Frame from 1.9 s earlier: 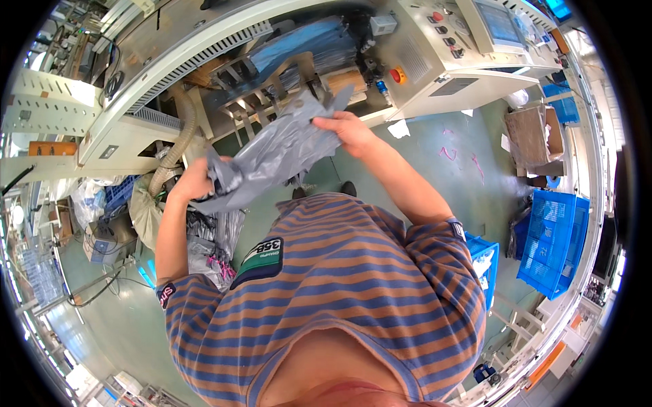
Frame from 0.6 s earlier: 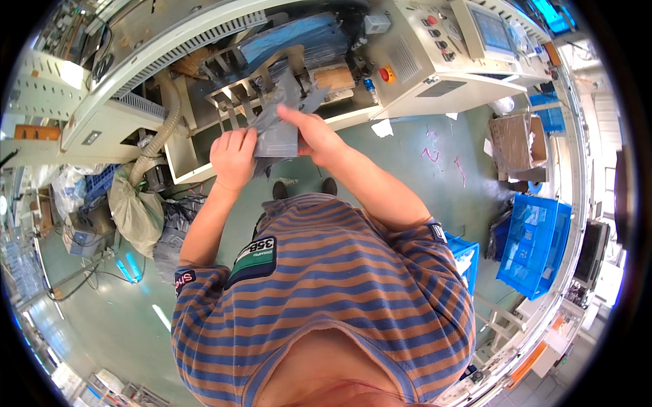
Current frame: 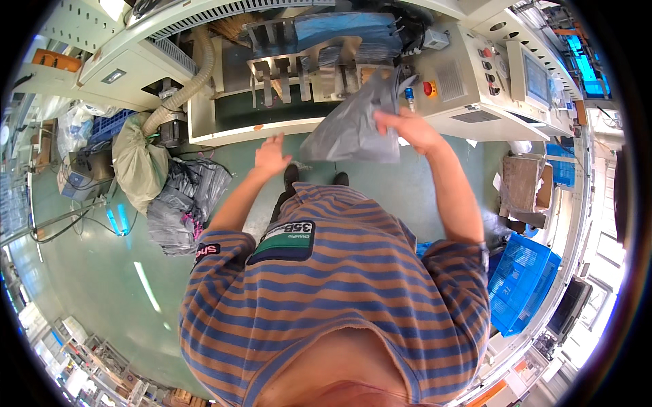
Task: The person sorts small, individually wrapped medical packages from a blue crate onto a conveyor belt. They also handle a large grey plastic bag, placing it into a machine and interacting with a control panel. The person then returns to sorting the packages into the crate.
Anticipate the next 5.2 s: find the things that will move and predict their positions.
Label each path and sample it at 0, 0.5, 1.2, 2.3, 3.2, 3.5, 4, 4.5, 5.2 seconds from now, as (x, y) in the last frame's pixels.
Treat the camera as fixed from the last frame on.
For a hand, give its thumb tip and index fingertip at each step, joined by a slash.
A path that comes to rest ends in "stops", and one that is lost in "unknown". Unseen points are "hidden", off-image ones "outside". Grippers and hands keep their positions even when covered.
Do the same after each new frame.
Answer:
bunch of grey plastic bags: (357, 130) (372, 149) (434, 153) (463, 148) (459, 140) (461, 142) (454, 140) (447, 140) (423, 158)
left hand: (293, 156)/(284, 130) (348, 151)/(354, 109) (352, 156)/(351, 153) (460, 150)/(457, 146) (455, 155)/(453, 151) (454, 155)/(453, 152) (449, 154)/(449, 150) (442, 156)/(441, 151) (420, 171)/(419, 166)
right hand: (379, 112)/(384, 127) (382, 147)/(399, 138) (488, 148)/(497, 166) (468, 152)/(466, 152) (538, 77)/(537, 74) (544, 80)/(543, 77) (535, 94)/(533, 90) (538, 95)/(536, 92) (435, 177)/(426, 156)

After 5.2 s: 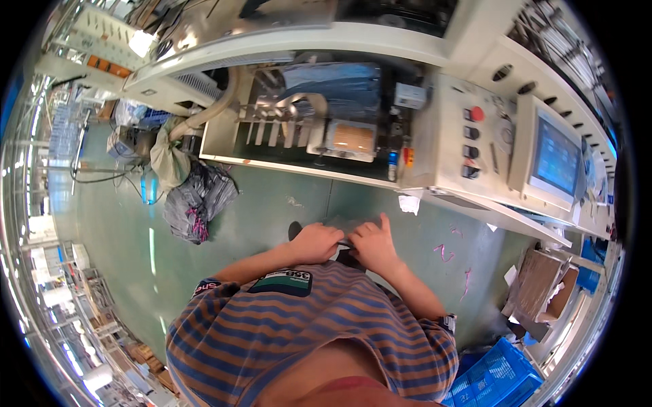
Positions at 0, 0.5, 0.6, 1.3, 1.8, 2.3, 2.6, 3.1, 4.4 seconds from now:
bunch of grey plastic bags: (345, 234) (267, 209) (262, 200) (292, 196) (256, 203) (245, 184) (236, 179) (243, 171) (295, 197)
grey plastic bag with holes: hidden hidden hidden hidden hidden (242, 101) (205, 129) (201, 154) hidden
left hand: (335, 246)/(336, 241) (266, 223)/(264, 219) (264, 216)/(263, 212) (257, 88)/(257, 73) (275, 69)/(272, 63) (224, 100)/(225, 94) (169, 112)/(172, 104) (150, 130)/(156, 118) (275, 58)/(282, 51)
right hand: (354, 257)/(349, 233) (280, 229)/(283, 223) (277, 224)/(280, 219) (273, 205)/(275, 207) (254, 207)/(254, 208) (225, 191)/(226, 189) (229, 178)/(230, 175) (236, 177)/(232, 171) (297, 183)/(306, 191)

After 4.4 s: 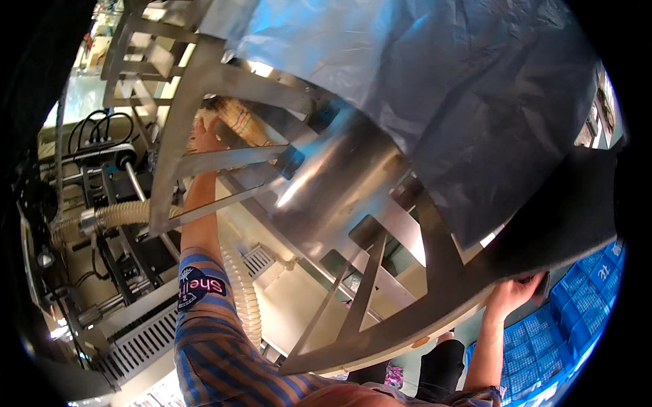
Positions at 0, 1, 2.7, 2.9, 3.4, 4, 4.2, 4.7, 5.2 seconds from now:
bunch of grey plastic bags: (541, 285) hidden outside hidden hidden hidden hidden hidden hidden
left hand: (221, 138)/(215, 119) (207, 98)/(200, 91) outside outside unknown
right hand: (515, 259)/(539, 253) (509, 286)/(529, 281) outside unknown

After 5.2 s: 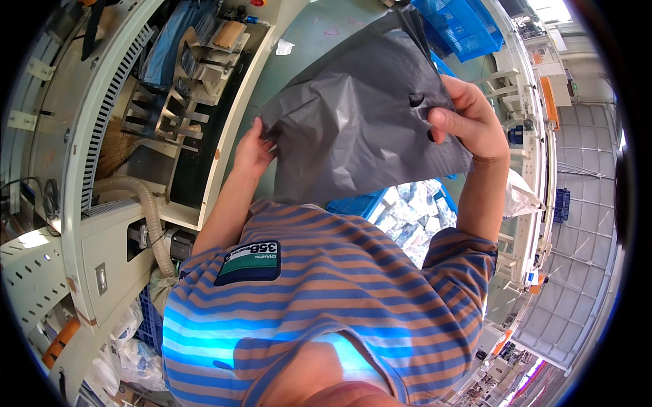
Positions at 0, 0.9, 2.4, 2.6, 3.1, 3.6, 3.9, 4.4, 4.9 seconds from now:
bunch of grey plastic bags: (357, 122) (359, 116) (341, 114) (336, 126) (383, 102) (309, 63) (279, 67) (276, 68) (289, 48)
left hand: (254, 118)/(268, 121) (266, 124)/(268, 124) (259, 130)/(256, 112) (289, 124)/(262, 63) (274, 139)/(279, 127) (232, 96)/(239, 83) (215, 100)/(234, 83) (250, 101)/(219, 76) (214, 110)/(206, 102)
right hand: (432, 116)/(417, 99) (445, 99)/(410, 59) (416, 92)/(384, 76) (380, 107)/(342, 84) outside unknown

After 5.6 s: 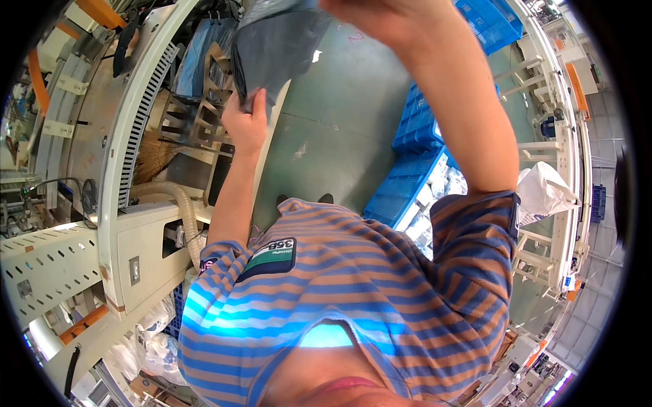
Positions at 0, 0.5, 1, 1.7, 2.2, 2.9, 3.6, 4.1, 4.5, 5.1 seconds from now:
bunch of grey plastic bags: (275, 49) (384, 73) (389, 111) (332, 25) (241, 0) outside (216, 23) (204, 62) (214, 47) (211, 47)
left hand: (267, 94)/(251, 85) (269, 150)/(248, 126) (352, 154)/(349, 140) (260, 109)/(270, 96) (208, 76)/(200, 73) (228, 59)/(227, 50) (224, 96)/(230, 91) (186, 121)/(182, 121) (198, 101)/(196, 103) (190, 100)/(189, 103)
right hand: outside (386, 15)/(362, 13) (437, 87)/(413, 76) outside outside outside outside (225, 29)/(225, 30) (228, 19)/(231, 23) (223, 19)/(229, 19)

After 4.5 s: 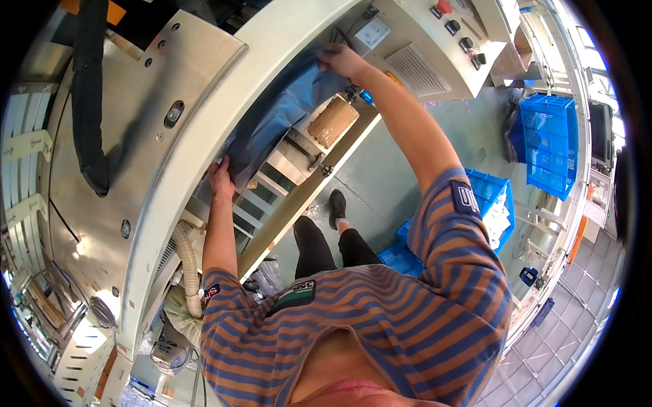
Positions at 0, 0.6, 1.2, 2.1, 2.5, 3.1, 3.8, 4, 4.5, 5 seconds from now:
small white and blue wrapped package: hidden hidden hidden hidden hidden hidden hidden (552, 113) (552, 113) (540, 107)
left hand: (225, 154)/(222, 152) (215, 153)/(212, 149) (222, 173)/(218, 169) (232, 155)/(221, 148) (251, 166)/(235, 144) (287, 199)/(269, 193) (446, 94)/(432, 87) (516, 94)/(511, 85) (557, 115)/(562, 109) (535, 103)/(542, 104)
right hand: (317, 54)/(317, 59) (308, 44)/(316, 42) (311, 56)/(318, 53) (361, 184)/(364, 175) (378, 215)/(379, 210) (411, 222)/(411, 227) (473, 192)/(471, 191) (485, 189)/(483, 188) (547, 181)/(545, 179) (531, 155)/(530, 153)

